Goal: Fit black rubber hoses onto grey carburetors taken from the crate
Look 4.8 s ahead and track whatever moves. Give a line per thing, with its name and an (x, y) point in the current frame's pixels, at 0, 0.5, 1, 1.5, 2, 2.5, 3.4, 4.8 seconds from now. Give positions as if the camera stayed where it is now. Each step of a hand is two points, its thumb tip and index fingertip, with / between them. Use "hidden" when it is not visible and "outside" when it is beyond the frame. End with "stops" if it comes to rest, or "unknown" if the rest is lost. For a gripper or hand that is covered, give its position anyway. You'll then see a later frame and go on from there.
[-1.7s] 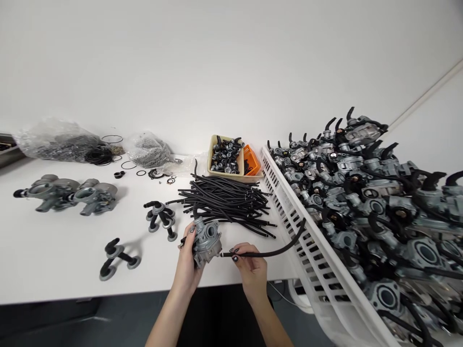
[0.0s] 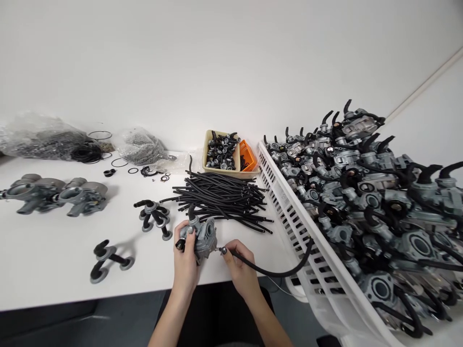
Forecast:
grey carburetor: (201, 238) (201, 240) (200, 242) (202, 241) (207, 248) (211, 252) (216, 269) (205, 244)
black rubber hose: (273, 275) (246, 276) (246, 301) (258, 263) (236, 238) (229, 233) (194, 229) (209, 259)
right hand: (224, 248)/(224, 257) (224, 251)/(221, 267) (221, 250)/(221, 267) (222, 250)/(222, 261) (227, 253)/(233, 254) (227, 261)/(230, 230) (226, 303)/(225, 230) (217, 274)/(212, 272)

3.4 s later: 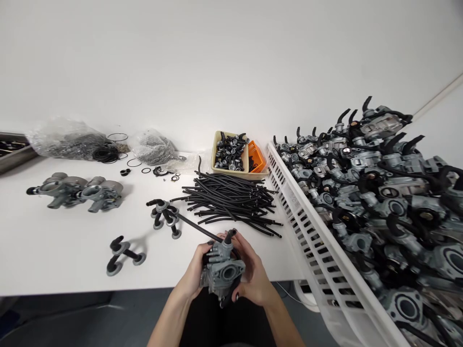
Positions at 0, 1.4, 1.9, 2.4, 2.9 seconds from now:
grey carburetor: (224, 270) (213, 244) stops
black rubber hose: (203, 229) (216, 260) (216, 260) (221, 256) (227, 246)
left hand: (213, 242)/(224, 249) (209, 235)/(205, 229) (203, 234)/(202, 229) (200, 235)/(201, 229) (205, 234)/(203, 227)
right hand: (233, 306)/(233, 231) (224, 275)/(219, 273) (234, 266)/(222, 265) (228, 261)/(231, 246) (219, 255)/(233, 221)

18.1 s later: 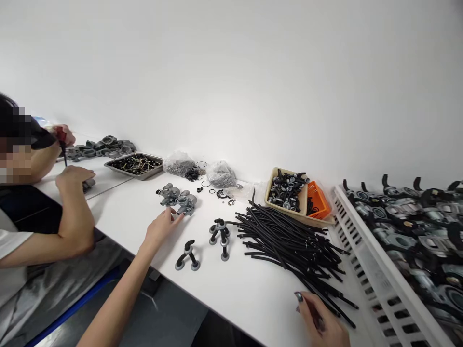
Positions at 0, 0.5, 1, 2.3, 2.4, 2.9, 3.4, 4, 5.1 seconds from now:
grey carburetor: (186, 202) (177, 198) hidden (270, 287) (270, 288) (270, 288) (271, 289) (271, 288) (284, 284)
metal cap with black rubber elbow: hidden hidden hidden hidden hidden hidden (324, 199) (312, 274) (313, 281)
left hand: (183, 213)/(176, 215) (173, 203)/(169, 213) unknown

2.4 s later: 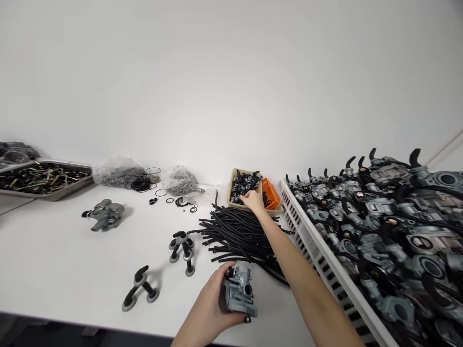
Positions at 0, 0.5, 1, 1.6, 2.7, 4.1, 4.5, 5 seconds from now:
grey carburetor: (239, 290) (239, 290) (239, 290) (239, 289) (250, 281) stops
metal cap with black rubber elbow: hidden hidden (275, 194) (271, 263) (273, 268) (269, 267) (271, 268) (273, 267)
left hand: (239, 317)/(235, 263) (239, 317)/(235, 264) (240, 313)/(235, 263) (237, 309)/(234, 264) (253, 292)/(246, 252) stops
right hand: (241, 196)/(243, 199) (244, 194)/(247, 192) (273, 188)/(269, 192) (276, 262)/(279, 261) (273, 269)/(270, 256) (268, 274)/(271, 255) (265, 272)/(271, 254) (263, 271)/(267, 254)

